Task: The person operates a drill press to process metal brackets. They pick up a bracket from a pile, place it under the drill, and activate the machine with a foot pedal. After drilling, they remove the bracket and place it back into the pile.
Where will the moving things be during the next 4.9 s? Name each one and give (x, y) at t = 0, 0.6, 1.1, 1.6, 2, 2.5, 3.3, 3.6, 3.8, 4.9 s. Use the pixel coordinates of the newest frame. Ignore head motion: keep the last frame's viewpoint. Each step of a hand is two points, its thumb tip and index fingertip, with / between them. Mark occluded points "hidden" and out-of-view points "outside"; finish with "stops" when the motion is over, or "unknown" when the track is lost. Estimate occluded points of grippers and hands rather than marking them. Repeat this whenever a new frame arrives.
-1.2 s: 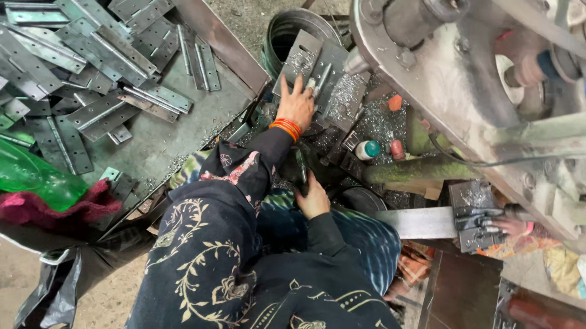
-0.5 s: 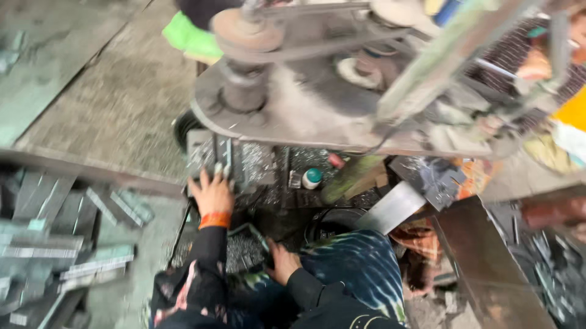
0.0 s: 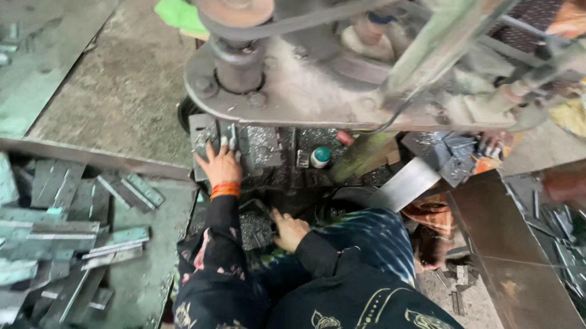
steel hinge bracket: (231, 137) (230, 129) (231, 128) (234, 116) (234, 112) (234, 110) (230, 108) (231, 109) (233, 105) (233, 111)
steel hinge bracket: (78, 294) (78, 294) (78, 294) (78, 294) (78, 294) (78, 294) (78, 294) (78, 294) (78, 294) (67, 302)
bent metal lever handle: (265, 210) (265, 207) (267, 212) (270, 206) (270, 204) (270, 205) (270, 197) (272, 198) (272, 205) (256, 199)
left hand: (236, 155)/(232, 145) (238, 161)/(232, 151) (238, 163)/(233, 153) (236, 142)/(232, 135) (236, 145)/(233, 135) (237, 146)/(233, 137) (239, 140)/(233, 132) (238, 140)/(234, 134) (241, 141)/(235, 132) (80, 284)/(49, 308)
right hand: (276, 239)/(275, 207) (271, 229)/(273, 199) (275, 238)/(277, 206) (278, 232)/(278, 202) (278, 226)/(277, 195) (278, 230)/(279, 199) (283, 225)/(280, 194) (283, 224)/(280, 192) (278, 232)/(280, 199) (276, 223)/(275, 196)

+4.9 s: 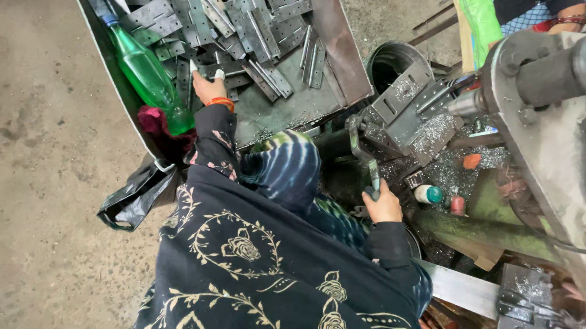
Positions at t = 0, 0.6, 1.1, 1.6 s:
steel hinge bracket: (225, 76) (295, 108) (430, 127) (428, 126)
bent metal lever handle: (371, 164) (375, 168) (381, 177) (376, 178)
left hand: (221, 73)/(194, 64) (273, 97)/(259, 70) (395, 118)/(400, 96) (386, 141)/(392, 132)

